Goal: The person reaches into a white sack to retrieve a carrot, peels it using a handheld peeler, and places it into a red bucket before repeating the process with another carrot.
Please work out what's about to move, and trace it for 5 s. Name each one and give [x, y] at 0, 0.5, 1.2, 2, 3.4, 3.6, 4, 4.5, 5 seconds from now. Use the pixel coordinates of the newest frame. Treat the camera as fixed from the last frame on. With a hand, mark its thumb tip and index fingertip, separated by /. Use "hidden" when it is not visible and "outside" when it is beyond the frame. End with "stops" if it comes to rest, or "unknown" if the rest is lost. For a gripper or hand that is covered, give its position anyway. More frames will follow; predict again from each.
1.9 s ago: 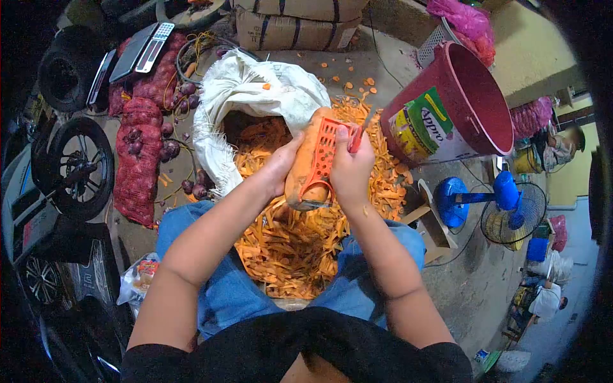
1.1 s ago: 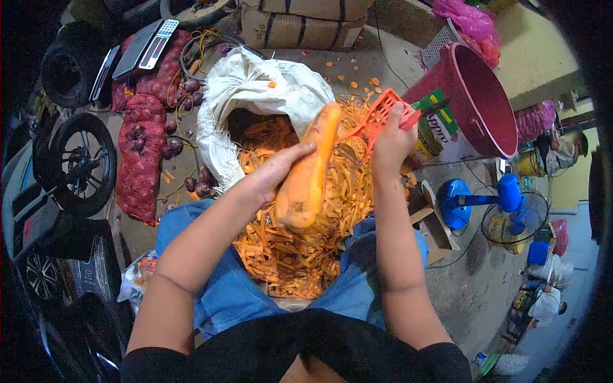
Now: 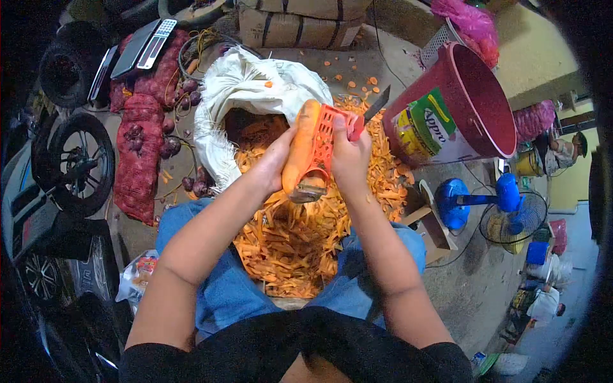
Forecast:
large carrot: [302, 151] [304, 156] [309, 166] [308, 180] hidden [306, 152] [308, 159] [310, 161] [319, 183]
orange plastic peeler: [322, 146] [326, 149] [327, 147] [391, 121] [327, 153] [333, 150] [331, 152] [333, 148] [369, 125]
red-handled knife: [365, 119] [367, 123] [360, 119] [426, 118] [376, 121] [383, 124] [369, 126] [367, 119] [401, 120]
left hand: [299, 124]/[321, 129] [299, 128]/[325, 134] [311, 134]/[329, 145] [318, 182]/[321, 170] unknown
right hand: [338, 118]/[333, 120] [343, 121]/[339, 126] [348, 117]/[349, 126] [412, 110]/[408, 114] [343, 120]/[341, 128] [353, 118]/[345, 126] [351, 123]/[348, 131] [352, 119]/[350, 127] [386, 115]/[382, 121]

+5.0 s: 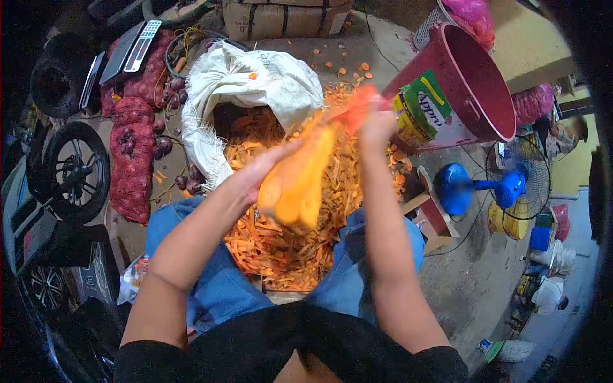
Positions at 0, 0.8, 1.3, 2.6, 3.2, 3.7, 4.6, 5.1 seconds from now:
large carrot: [300, 174] [295, 166] [302, 176] [298, 158] [288, 140] [297, 148] [292, 165] [287, 142]
orange plastic peeler: [354, 110] [389, 105] [397, 108] [364, 111] [314, 135] [321, 129] [366, 104] [346, 116]
red-handled knife: [388, 103] [437, 105] [449, 107] [410, 93] [364, 101] [360, 106] [413, 98] [399, 93]
left hand: [296, 138]/[316, 149] [283, 143]/[309, 164] [291, 187]/[317, 177] [294, 135]/[310, 147] [284, 121]/[308, 124] [291, 130]/[315, 141] [289, 148]/[308, 162] [280, 120]/[305, 130]
right hand: [371, 99]/[368, 105] [414, 93]/[404, 93] [426, 94]/[414, 91] [385, 90]/[377, 99] [337, 102]/[327, 106] [345, 103]/[341, 110] [392, 89]/[385, 91] [373, 90]/[364, 95]

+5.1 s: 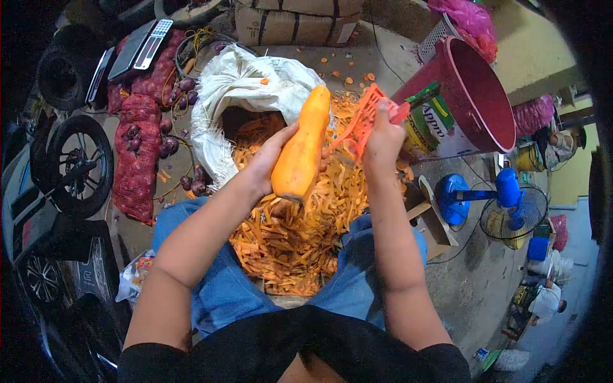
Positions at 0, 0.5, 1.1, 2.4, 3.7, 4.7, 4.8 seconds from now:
large carrot: [303, 146] [307, 146] [317, 176] [333, 208] [303, 156] [301, 158] [309, 164]
orange plastic peeler: [359, 124] [337, 137] [406, 118] [406, 123] [316, 169] [315, 165] [324, 155]
red-handled knife: [409, 105] [387, 114] [452, 122] [443, 125] [360, 142] [356, 139] [362, 132]
left hand: [298, 125]/[320, 136] [302, 126]/[326, 134] [310, 161]/[330, 175] [335, 201]/[344, 193] [300, 135]/[323, 148] [304, 135]/[324, 148] [310, 141]/[327, 156]
right hand: [385, 101]/[376, 105] [362, 109]/[354, 117] [428, 109]/[418, 109] [427, 116]/[420, 118] [331, 139]/[333, 139] [333, 136]/[335, 136] [354, 125]/[356, 128]

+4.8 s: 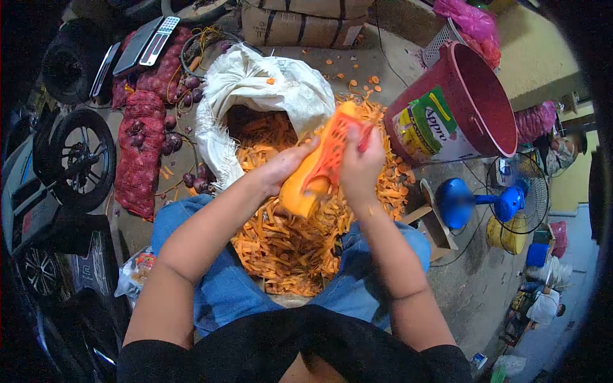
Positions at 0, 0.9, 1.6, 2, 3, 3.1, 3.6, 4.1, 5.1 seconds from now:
large carrot: [314, 163] [312, 135] [318, 153] [289, 132] [321, 138] [319, 144] [315, 157] [313, 140] [311, 153]
orange plastic peeler: [330, 153] [352, 162] [349, 175] [313, 195] [351, 171] [352, 172] [345, 164] [351, 177] [350, 184]
red-handled knife: [368, 132] [357, 131] [348, 143] [315, 123] [371, 117] [373, 115] [366, 119] [344, 145] [349, 156]
left hand: [316, 139]/[332, 156] [314, 164]/[309, 132] [329, 190]/[328, 155] [287, 108]/[297, 112] [293, 160]/[295, 131] [302, 152]/[301, 136] [323, 169]/[328, 137] [323, 162]/[320, 126] [315, 183]/[318, 133]
right hand: [360, 125]/[362, 128] [352, 137]/[361, 138] [345, 151]/[342, 154] [307, 145]/[295, 146] [357, 121]/[344, 122] [359, 119]/[346, 121] [346, 125]/[341, 126] [355, 156]/[358, 148] [341, 159]/[349, 150]

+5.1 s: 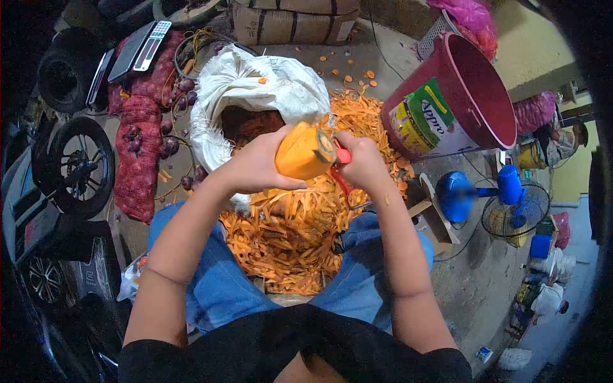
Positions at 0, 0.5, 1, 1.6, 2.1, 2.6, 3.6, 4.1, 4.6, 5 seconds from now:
large carrot: [299, 153] [295, 146] [295, 150] [284, 173] [293, 177] [301, 191] hidden hidden hidden hidden
orange plastic peeler: [342, 182] [332, 178] [326, 178] [330, 171] [350, 154] [466, 150] [480, 153] [445, 134] [422, 127] [413, 121]
red-handled knife: [340, 154] [336, 146] [332, 134] [324, 142] [366, 116] [504, 151] [510, 163] [482, 129] [457, 108] [445, 101]
left hand: [304, 183]/[305, 132] [299, 172]/[294, 122] [303, 175]/[304, 125] [265, 121]/[319, 143] [277, 125]/[329, 159] [297, 153]/[313, 165] [302, 198]/[294, 193] [257, 136]/[254, 137] [252, 136]/[249, 139] [210, 131]/[206, 132]
right hand: [332, 157]/[340, 147] [330, 151]/[333, 143] [325, 147]/[327, 150] [330, 143]/[337, 136] [363, 127]/[367, 127] [486, 134]/[481, 134] [498, 144]/[493, 136] [459, 115]/[455, 116] [437, 104]/[431, 106] [425, 98]/[421, 100]

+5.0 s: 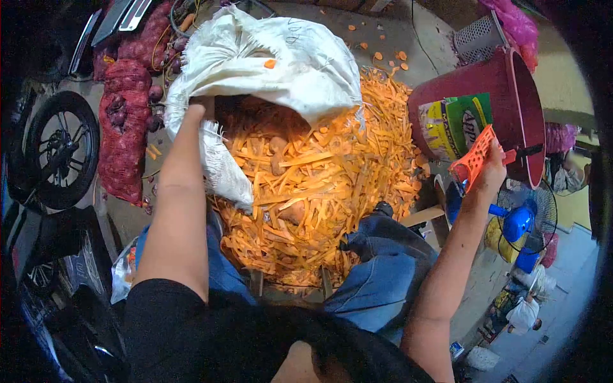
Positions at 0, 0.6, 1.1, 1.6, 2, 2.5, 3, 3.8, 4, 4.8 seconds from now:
orange plastic peeler: [473, 160] [452, 147] [438, 134] [435, 129] [443, 149] [446, 176] [391, 180] [448, 164] [366, 208] [372, 204]
red-handled knife: [515, 154] [494, 131] [473, 120] [470, 111] [482, 136] [490, 172] [454, 155] [497, 164] [437, 177] [427, 179]
smaller carrot: hidden hidden hidden hidden hidden [268, 165] [338, 211] [351, 226] [331, 219] [340, 228]
left hand: [207, 102]/[203, 102] [241, 98]/[236, 100] [233, 101]/[228, 104] [225, 101]/[220, 104] [241, 85]/[240, 91] [259, 108]/[298, 139] [337, 185]/[360, 200] [361, 200]/[375, 218] [349, 172]/[369, 186] [357, 184]/[372, 196]
right hand: [495, 139]/[489, 138] [474, 120]/[470, 126] [457, 111]/[454, 113] [452, 105]/[449, 106] [466, 126]/[460, 126] [474, 161]/[464, 158] [428, 150]/[410, 154] [481, 151]/[464, 153] [419, 169]/[403, 176] [422, 169]/[415, 173]

